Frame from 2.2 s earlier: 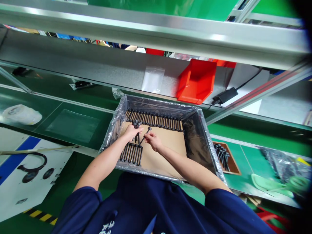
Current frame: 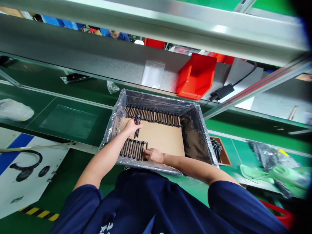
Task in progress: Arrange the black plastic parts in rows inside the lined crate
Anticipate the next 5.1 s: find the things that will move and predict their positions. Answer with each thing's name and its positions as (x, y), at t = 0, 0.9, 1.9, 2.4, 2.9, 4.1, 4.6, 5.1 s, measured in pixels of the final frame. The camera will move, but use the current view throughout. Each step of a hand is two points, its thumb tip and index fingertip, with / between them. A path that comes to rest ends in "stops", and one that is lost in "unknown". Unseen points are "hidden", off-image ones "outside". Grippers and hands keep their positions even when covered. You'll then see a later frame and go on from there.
small bunch of black plastic parts: (137, 125) (141, 130) (137, 128) (142, 130) (138, 130) hidden hidden hidden
black plastic rod with knob: hidden (146, 131) (148, 152) (147, 152) (147, 152) hidden hidden hidden
black plastic rod with knob: hidden hidden hidden hidden (153, 132) (149, 152) stops
black plastic rod with knob: hidden hidden hidden hidden hidden (145, 132) (154, 151) (152, 152)
left hand: (146, 125)/(141, 123) (149, 132)/(147, 130) (144, 128)/(141, 126) (147, 132)/(145, 130) (147, 131)/(145, 128) (152, 127)/(150, 132) (151, 129)/(148, 125) (151, 131)/(149, 128)
right hand: (146, 158)/(148, 158) (145, 129)/(145, 131) (143, 148)/(148, 148) (147, 135)/(147, 137) (150, 133)/(151, 135) (142, 132)/(143, 134) (152, 151)/(155, 149) (148, 151)/(152, 150)

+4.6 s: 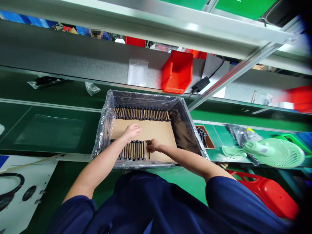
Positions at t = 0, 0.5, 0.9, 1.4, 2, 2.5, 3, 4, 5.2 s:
large bunch of black plastic parts: hidden hidden hidden hidden hidden (187, 138) (185, 138) (183, 133) (226, 128)
left hand: (142, 128)/(139, 125) (143, 130)/(141, 127) (137, 127)/(135, 125) (121, 121)/(121, 120) (150, 125)/(147, 124) (144, 126)/(141, 125) (153, 127)/(145, 126) (155, 128)/(147, 129) (162, 128)/(154, 128)
right hand: (147, 149)/(149, 146) (143, 150)/(147, 148) (149, 139)/(152, 139) (209, 135)/(208, 136) (188, 140)/(188, 139) (188, 143)/(189, 137) (187, 139)/(186, 139) (182, 137)/(185, 135) (218, 125)/(218, 126)

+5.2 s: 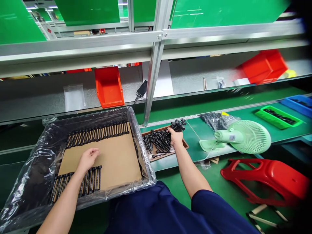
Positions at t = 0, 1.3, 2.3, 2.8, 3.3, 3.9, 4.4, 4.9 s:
large bunch of black plastic parts: (177, 129) (86, 154) (75, 160) (67, 161) (69, 160) stops
black plastic rod with knob: hidden hidden (79, 152) (98, 179) (101, 178) (102, 178) (104, 178) (95, 183)
left hand: (101, 151)/(99, 151) (90, 151)/(93, 147) (73, 166)/(87, 151) (66, 163)/(76, 145) (70, 163)/(78, 146) (70, 163)/(79, 146) (71, 163)/(80, 147) (73, 163)/(77, 157)

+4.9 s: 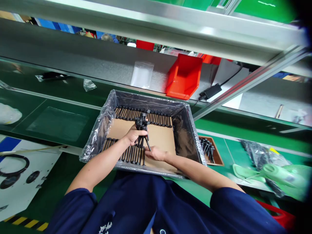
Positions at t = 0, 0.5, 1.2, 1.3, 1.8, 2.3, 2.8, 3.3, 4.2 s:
black plastic rod with knob: hidden (151, 131) (156, 128) (156, 128) (179, 113) (148, 155) (146, 155) hidden hidden
black plastic rod with knob: hidden hidden hidden hidden hidden hidden hidden (153, 128) (151, 156)
left hand: (148, 134)/(148, 129) (151, 139)/(152, 132) (152, 139)/(150, 133) (152, 139)/(152, 132) (151, 140)/(150, 132) (149, 134)/(147, 127) (149, 135)/(146, 130) (151, 141)/(153, 132) (147, 138)/(147, 133)
right hand: (146, 154)/(147, 155) (152, 131)/(151, 129) (160, 124)/(160, 121) (161, 123)/(161, 120) (183, 109)/(182, 109) (146, 149)/(150, 146) (142, 149)/(148, 146) (155, 125)/(153, 126) (148, 150)/(151, 147)

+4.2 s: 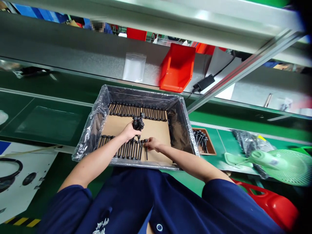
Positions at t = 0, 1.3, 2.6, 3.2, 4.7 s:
black plastic rod with knob: hidden (143, 133) (146, 151) (146, 152) hidden
black plastic rod with knob: hidden hidden hidden (142, 132) (148, 151)
left hand: (142, 133)/(141, 128) (144, 133)/(143, 128) (141, 132)/(138, 129) (143, 131)/(141, 130) (147, 137)/(145, 135)
right hand: (143, 145)/(147, 142) (145, 127)/(144, 128) (143, 149)/(148, 147) (146, 127)/(145, 126) (152, 121)/(154, 124)

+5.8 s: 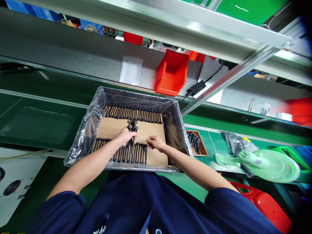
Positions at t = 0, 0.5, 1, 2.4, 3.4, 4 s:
black plastic rod with knob: hidden (139, 137) (153, 153) (149, 155) hidden hidden
black plastic rod with knob: hidden hidden hidden (141, 136) (150, 154) (151, 154)
right hand: (144, 141)/(147, 143) (135, 138)/(137, 137) (152, 156)/(153, 157) (139, 133)/(141, 135) (149, 149)/(153, 145) (146, 128)/(146, 130)

